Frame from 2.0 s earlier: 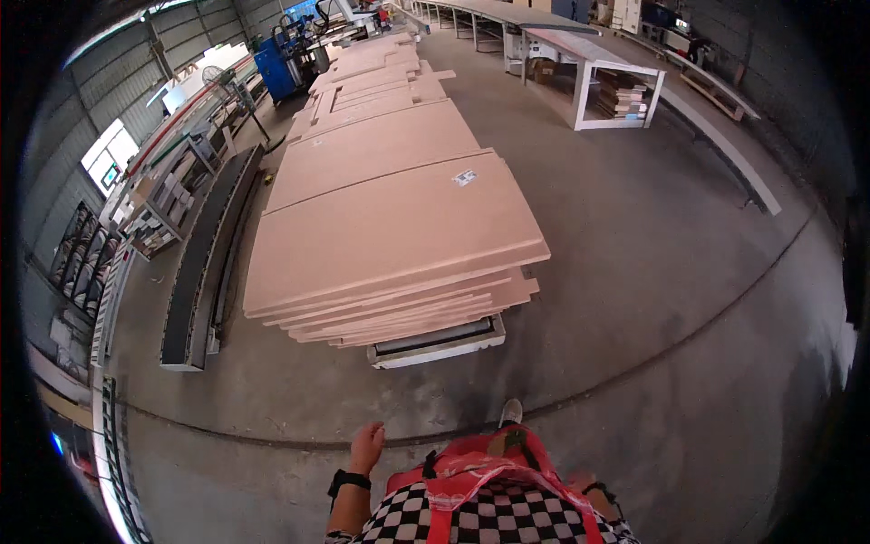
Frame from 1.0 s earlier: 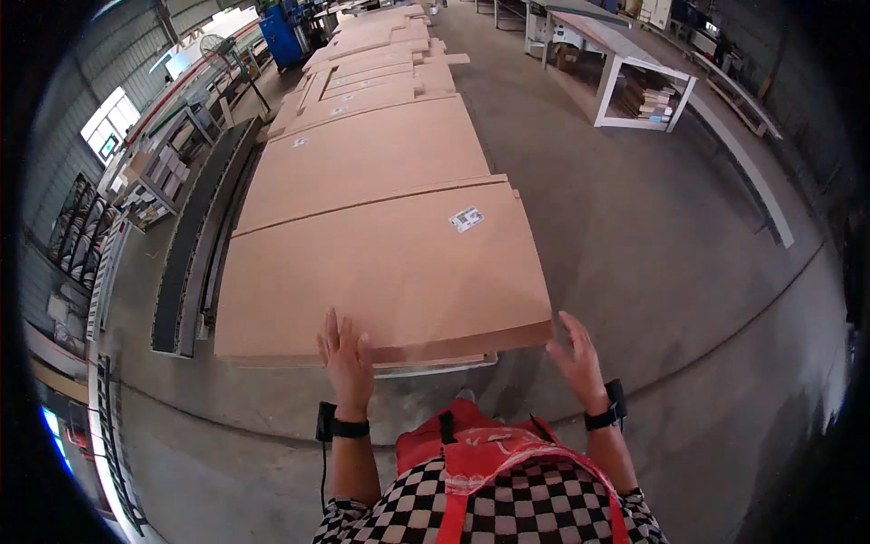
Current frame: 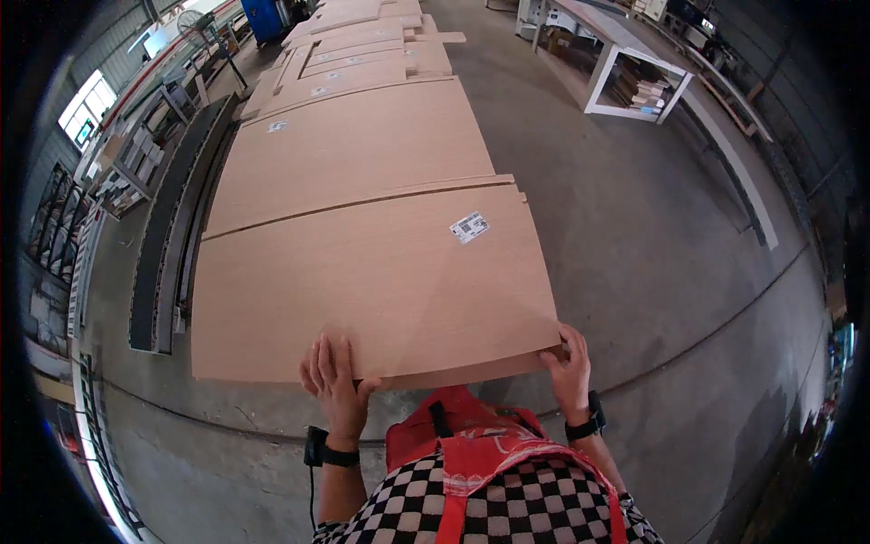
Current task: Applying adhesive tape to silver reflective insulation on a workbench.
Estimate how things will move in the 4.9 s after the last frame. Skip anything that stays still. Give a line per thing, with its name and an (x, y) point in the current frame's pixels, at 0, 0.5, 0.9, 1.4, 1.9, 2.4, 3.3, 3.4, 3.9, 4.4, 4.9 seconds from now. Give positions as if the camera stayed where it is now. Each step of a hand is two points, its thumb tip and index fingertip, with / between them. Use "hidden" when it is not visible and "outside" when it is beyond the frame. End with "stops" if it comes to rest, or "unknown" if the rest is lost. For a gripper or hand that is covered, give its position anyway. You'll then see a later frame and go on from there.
left hand: (384, 380)/(339, 341) (383, 379)/(349, 344) (380, 374)/(356, 348) (374, 375)/(356, 350) (364, 368)/(354, 347) (363, 369)/(358, 350) (365, 368)/(359, 349) (366, 367)/(359, 349) (365, 367)/(354, 347) (370, 368)/(357, 363) (367, 368)/(358, 363)

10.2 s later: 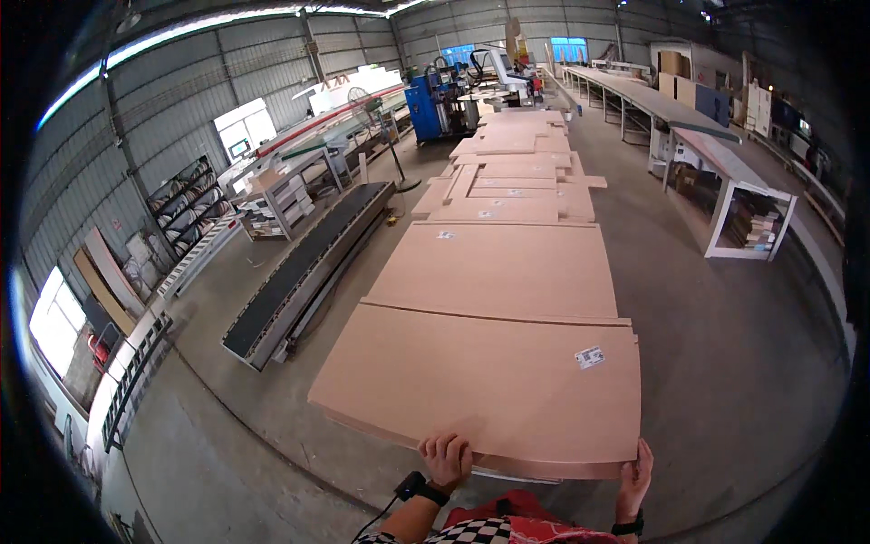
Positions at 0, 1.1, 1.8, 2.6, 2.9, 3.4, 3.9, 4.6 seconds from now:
left hand: (468, 449)/(464, 441) (458, 448)/(456, 439) (442, 445)/(440, 440) (637, 473)/(634, 473) (682, 449)/(678, 449) (760, 421)/(753, 422) (789, 421)/(787, 422) unknown
right hand: (628, 463)/(639, 442) (621, 468)/(633, 447) (612, 485)/(622, 462) (689, 538)/(687, 530) (714, 532)/(712, 533) outside unknown

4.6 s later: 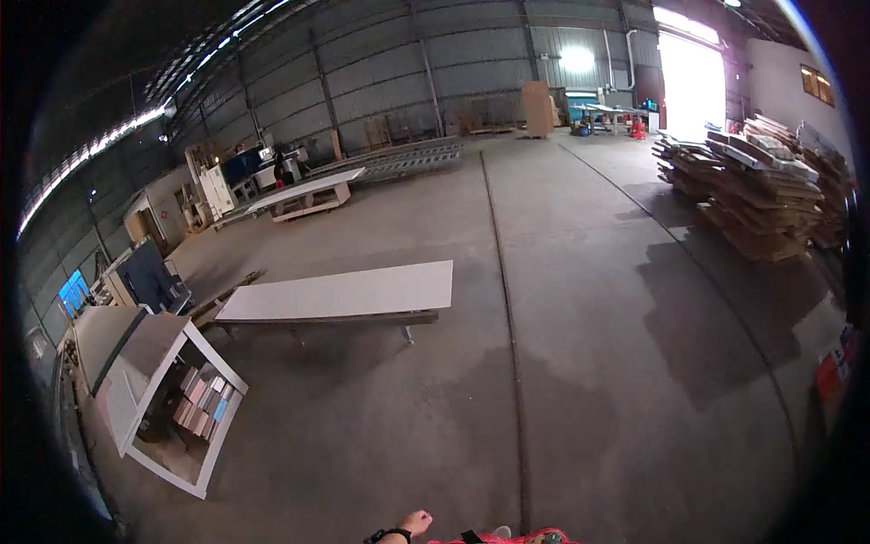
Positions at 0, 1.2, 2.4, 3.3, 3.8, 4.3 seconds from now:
left hand: (436, 517)/(433, 516) (541, 355)/(537, 363) (577, 257)/(575, 265) (577, 205)/(577, 209) (564, 188)/(563, 191) (573, 175)/(572, 178)
right hand: outside (631, 345)/(628, 347) (636, 254)/(635, 255) (621, 218)/(620, 222) (608, 173)/(607, 175) (625, 195)/(626, 199)

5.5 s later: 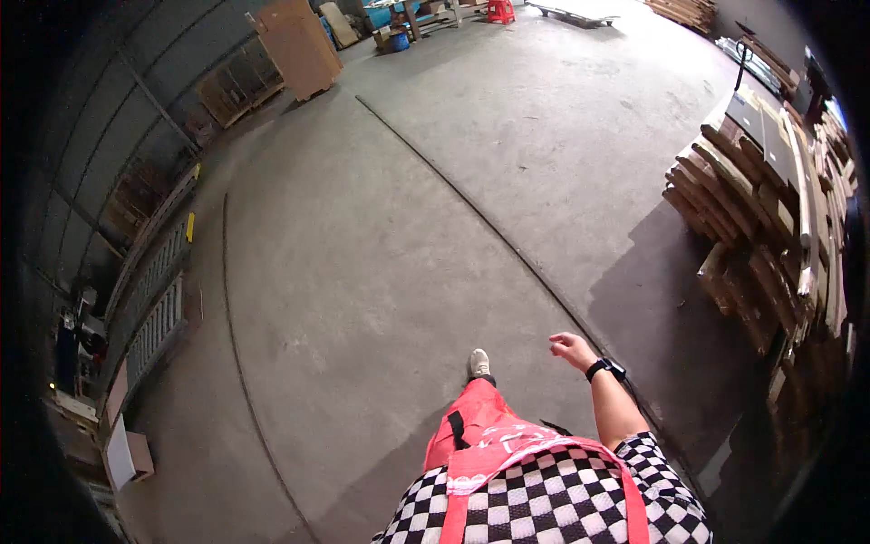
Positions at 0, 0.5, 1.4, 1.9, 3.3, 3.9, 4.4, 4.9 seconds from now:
left hand: (435, 486)/(436, 487) (390, 275)/(392, 278) (439, 176)/(439, 181) (455, 82)/(454, 87) (446, 40)/(447, 42) (420, 48)/(422, 49) (412, 33)/(413, 35) (421, 31)/(421, 34)
right hand: (555, 348)/(552, 342) (593, 369)/(591, 364) (524, 135)/(525, 138) (549, 122)/(548, 127) (514, 50)/(515, 54) (469, 23)/(469, 24) (476, 35)/(478, 37) (469, 28)/(469, 30)

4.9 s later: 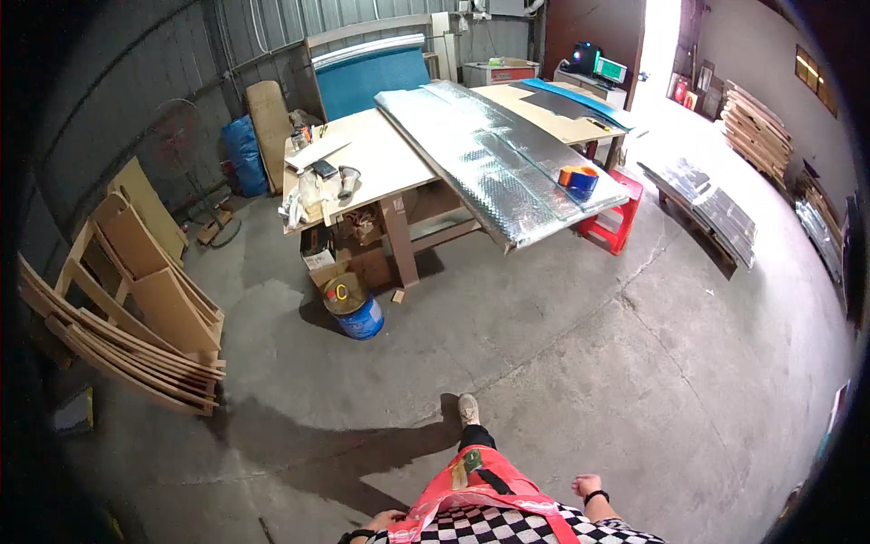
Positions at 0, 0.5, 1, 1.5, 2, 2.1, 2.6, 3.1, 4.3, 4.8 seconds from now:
blue and orange tape dispenser: (578, 180) (578, 180) (588, 184) (588, 178) (413, 203) (358, 257) (256, 287) (211, 258) (256, 142) (283, 126)
left hand: (411, 515)/(411, 511) (381, 468)/(381, 469) (363, 464)/(363, 467) (372, 459)/(372, 463) (336, 437)/(339, 443) (322, 435)/(326, 440) unknown
right hand: (580, 477)/(578, 475) (593, 223)/(605, 206) (594, 186)/(595, 175) (582, 188)/(594, 189) (422, 201)/(417, 211) (372, 243)/(364, 254) (259, 275)/(254, 286) (211, 251)/(208, 259) (257, 139)/(254, 145) (281, 125)/(282, 129)

